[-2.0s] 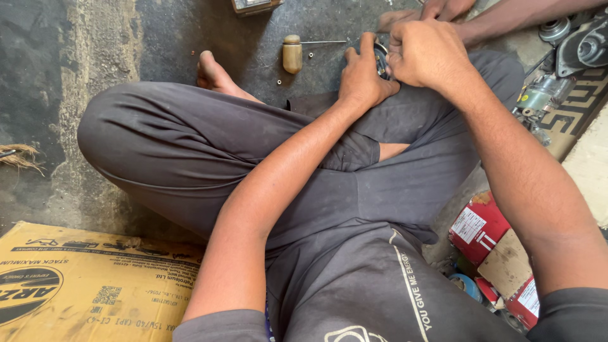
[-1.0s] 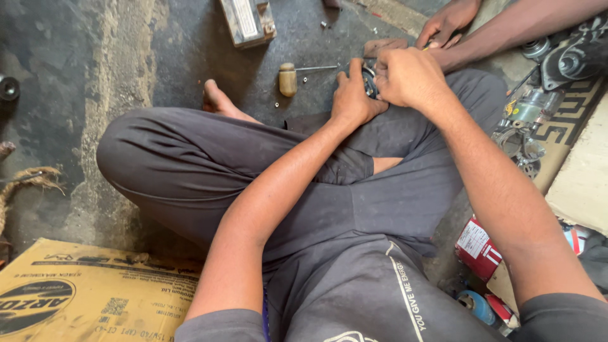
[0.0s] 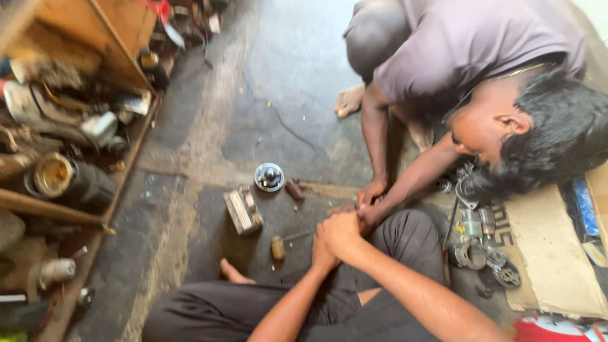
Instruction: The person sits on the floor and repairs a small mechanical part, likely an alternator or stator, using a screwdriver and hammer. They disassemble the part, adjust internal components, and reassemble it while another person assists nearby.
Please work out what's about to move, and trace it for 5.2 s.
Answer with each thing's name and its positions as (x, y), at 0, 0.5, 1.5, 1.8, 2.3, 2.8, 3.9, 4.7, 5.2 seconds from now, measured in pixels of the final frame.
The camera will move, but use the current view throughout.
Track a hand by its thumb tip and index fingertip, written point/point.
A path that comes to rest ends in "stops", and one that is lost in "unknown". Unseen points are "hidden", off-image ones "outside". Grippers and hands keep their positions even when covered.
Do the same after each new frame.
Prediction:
round horn with chrome grille: hidden hidden hidden hidden (339, 232) (336, 233) (314, 226) (349, 234) (340, 247)
small steel wrench: hidden hidden hidden hidden hidden hidden (427, 284) (416, 265) (385, 254)
left hand: (352, 240)/(333, 220) (352, 233)/(328, 221) (355, 239)/(326, 219) (351, 240)/(330, 220) (350, 243)/(327, 222) (354, 239)/(330, 217) (324, 240)/(305, 208) (343, 234)/(339, 219) (339, 236)/(345, 228)
right hand: (327, 232)/(332, 232) (324, 231)/(330, 228) (328, 225)/(333, 224) (333, 229)/(332, 224) (337, 226)/(332, 222) (326, 227)/(326, 223) (420, 284)/(425, 269) (420, 276)/(414, 261) (387, 261)/(384, 250)

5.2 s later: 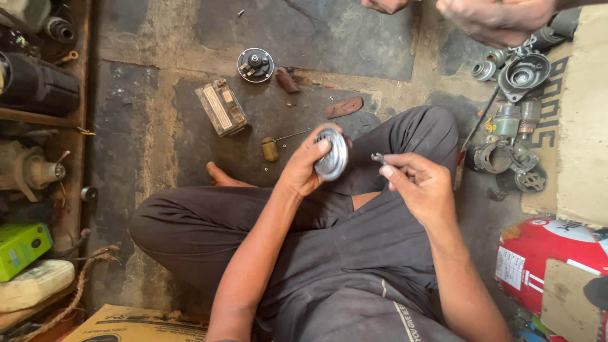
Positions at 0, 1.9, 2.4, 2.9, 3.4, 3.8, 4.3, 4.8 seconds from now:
round horn with chrome grille: (331, 154) (343, 146) (336, 131) (337, 130) (329, 126) (329, 121) (324, 121) (319, 119)
small steel wrench: (383, 161) hidden hidden hidden hidden hidden (345, 142) (338, 155)
left hand: (329, 142)/(338, 132) (357, 155)/(351, 141) (346, 126)/(343, 115) (347, 122)/(345, 117) (337, 115)/(336, 111) (331, 110)/(333, 103) (325, 110)/(326, 104) (321, 117)/(323, 97)

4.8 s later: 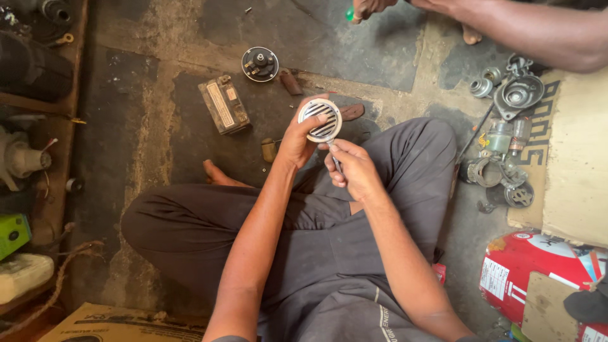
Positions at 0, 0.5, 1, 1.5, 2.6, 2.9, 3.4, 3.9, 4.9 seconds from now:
round horn with chrome grille: (319, 121) (322, 122) (319, 114) (325, 117) (322, 137) (323, 130) stops
small steel wrench: (335, 159) (329, 147) hidden hidden (344, 124) (340, 115) (345, 111) stops
left hand: (322, 119)/(324, 99) (327, 116)/(329, 109) (335, 110)/(333, 108) (339, 110)/(338, 111) (334, 135)/(333, 126) (334, 127)/(332, 115) (318, 111)/(327, 119) stops
right hand: (334, 148)/(323, 148) (331, 147)/(322, 150) (337, 140)/(332, 139) (343, 132)/(331, 133) (354, 117)/(349, 115) (355, 96)/(347, 97) (350, 99)/(346, 102) (342, 104)/(349, 101) (341, 105)/(345, 102)

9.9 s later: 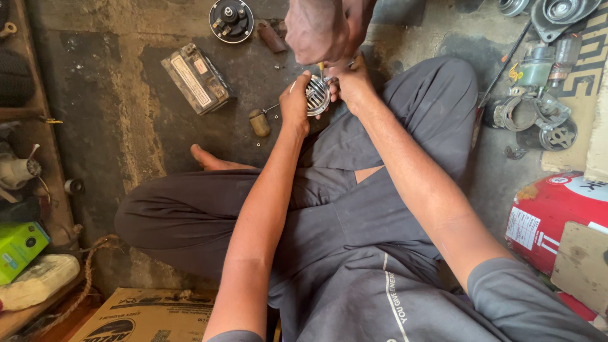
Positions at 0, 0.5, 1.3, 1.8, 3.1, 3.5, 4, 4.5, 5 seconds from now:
round horn with chrome grille: (315, 96) (315, 95) (313, 96) (315, 96) (314, 86) (317, 88) (327, 98) stops
left hand: (304, 72)/(317, 81) (304, 73)/(316, 83) (303, 73)/(315, 85) (303, 73)/(316, 84) (298, 66)/(311, 75) (311, 75)/(303, 65) (347, 107)/(311, 96) (350, 110)/(309, 100) (352, 112)/(309, 99)
right hand: (329, 63)/(329, 58) (328, 66)/(337, 59) (327, 68)/(336, 60) (327, 69)/(336, 59) (337, 57)/(350, 44) (339, 58)/(350, 44) (339, 51)/(332, 63) (339, 61)/(344, 52) (339, 61)/(346, 56)

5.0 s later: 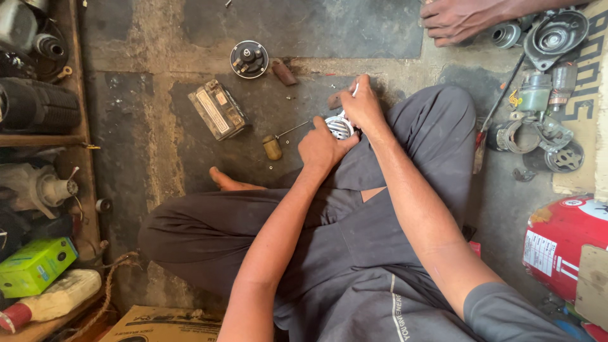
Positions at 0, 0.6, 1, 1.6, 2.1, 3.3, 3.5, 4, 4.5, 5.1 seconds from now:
round horn with chrome grille: (337, 128) (338, 128) (338, 127) (337, 127) (339, 126) (338, 113) (340, 112) (342, 119) (341, 121) (339, 114)
small steel wrench: (350, 101) (351, 100) (353, 101) (354, 101) (356, 100) (351, 89) (352, 89) (353, 93) (355, 96) (353, 89)
left hand: (359, 138)/(319, 126) (360, 134)/(319, 126) (360, 133)/(320, 130) (360, 132)/(320, 128) (359, 133)/(320, 126) (359, 118)/(321, 113) (358, 117)/(321, 111) (362, 126)/(326, 119) (361, 128)/(323, 123) (358, 120)/(321, 116)
right hand: (346, 92)/(353, 87) (348, 94)/(356, 87) (350, 93)/(358, 88) (349, 98)/(358, 88) (351, 96)/(365, 78) (338, 84)/(336, 82) (337, 87)/(329, 87) (346, 86)/(353, 74) (342, 89)/(347, 85) (337, 82)/(343, 84)

